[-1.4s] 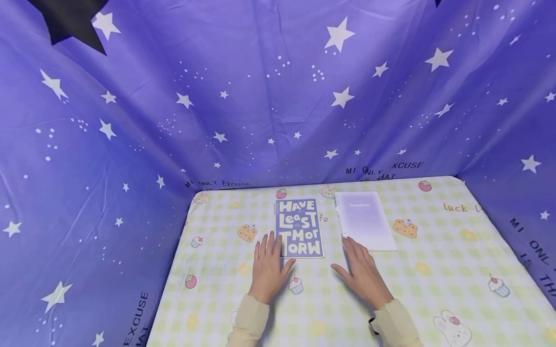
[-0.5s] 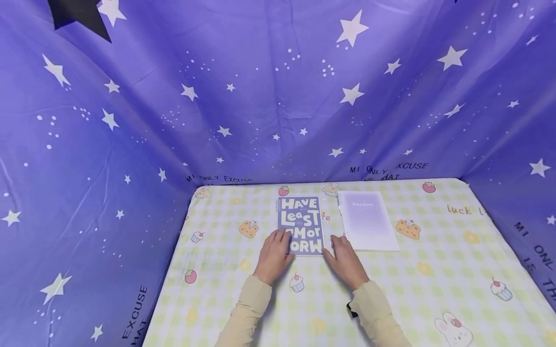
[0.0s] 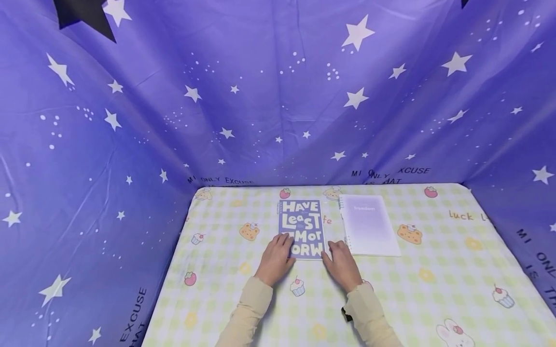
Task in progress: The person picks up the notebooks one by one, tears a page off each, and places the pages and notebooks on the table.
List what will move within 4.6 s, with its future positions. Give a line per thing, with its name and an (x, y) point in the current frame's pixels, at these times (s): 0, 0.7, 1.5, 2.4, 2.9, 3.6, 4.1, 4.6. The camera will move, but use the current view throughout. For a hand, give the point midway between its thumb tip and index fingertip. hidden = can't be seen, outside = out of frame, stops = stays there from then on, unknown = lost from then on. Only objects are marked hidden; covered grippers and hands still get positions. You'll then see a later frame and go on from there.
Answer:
purple spiral notebook with white lettering: (301, 228) (302, 229) (301, 228) (300, 225) (297, 223) (297, 222) (293, 222) (288, 222)
left hand: (301, 249) (302, 250) (301, 250) (303, 249) (300, 245) (293, 243) (290, 241) (280, 240)
right hand: (333, 249) (331, 250) (329, 246) (324, 241) (316, 235) (301, 231) (292, 233) (279, 236)

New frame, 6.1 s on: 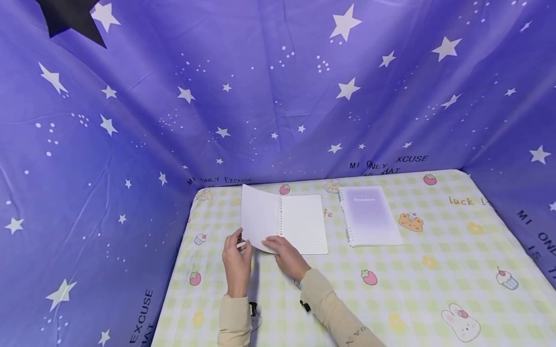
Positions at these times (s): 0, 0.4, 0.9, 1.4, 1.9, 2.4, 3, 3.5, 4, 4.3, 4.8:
left hand: (251, 236) (247, 240) (243, 244) (243, 248) (245, 250) (252, 241) (278, 237) (288, 239) (288, 242) unknown
right hand: (276, 249) (277, 251) (279, 253) (279, 254) (276, 253) (280, 241) (300, 222) (311, 215) stops

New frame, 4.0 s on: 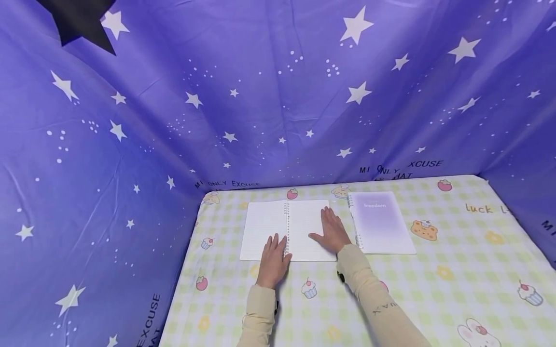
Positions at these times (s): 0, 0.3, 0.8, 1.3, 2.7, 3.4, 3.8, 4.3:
right hand: (324, 222) (324, 223) (321, 223) (319, 220) (327, 208) (323, 214) (316, 224) (310, 232)

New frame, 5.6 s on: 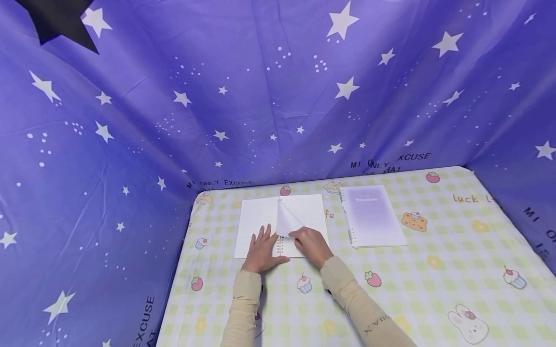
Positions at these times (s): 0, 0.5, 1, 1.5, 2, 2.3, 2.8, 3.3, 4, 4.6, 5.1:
white notebook page: (294, 224) (294, 224) (294, 223) (294, 221) (293, 222) (293, 222) (289, 225) (288, 228) (287, 232) (288, 233) (289, 245)
left hand: (291, 247) (290, 246) (291, 247) (284, 230) (284, 228) (284, 229) (282, 231) (283, 228) (281, 228) (283, 238) (284, 240)
right hand: (299, 238) (299, 240) (300, 236) (297, 227) (296, 233) (296, 235) (298, 238) (300, 240) (305, 241) (306, 242) (301, 258)

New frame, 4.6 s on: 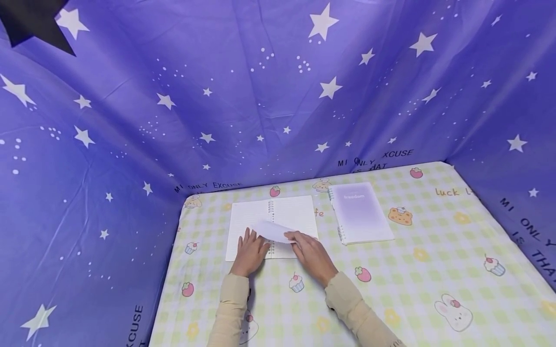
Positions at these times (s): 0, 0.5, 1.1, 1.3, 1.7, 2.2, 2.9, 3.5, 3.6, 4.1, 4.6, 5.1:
white notebook page: (278, 233) (279, 245) (277, 258) (276, 263) (274, 271) (272, 274) (273, 272) (272, 268) (272, 266) (274, 265) (278, 271) (282, 279)
left hand: (274, 239) (274, 240) (275, 242) (276, 243) (274, 238) (275, 238) (273, 235) (258, 251) (258, 256) (268, 270) (268, 275) (269, 283)
right hand: (296, 241) (291, 257) (288, 272) (288, 277) (286, 284) (286, 283) (290, 278) (294, 267) (294, 265) (299, 259) stops

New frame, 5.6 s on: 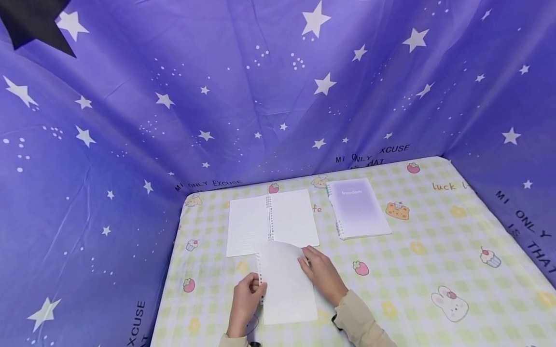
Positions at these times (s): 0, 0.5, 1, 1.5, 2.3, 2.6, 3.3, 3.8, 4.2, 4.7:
white notebook page: (286, 281) (289, 290) stops
left hand: (272, 284) (272, 288) (273, 289) (273, 290) (266, 282) (258, 272) (241, 250) stops
right hand: (307, 262) (310, 266) (312, 266) (311, 260) (311, 254) (306, 249) (288, 243) (278, 244) (273, 244) (270, 245)

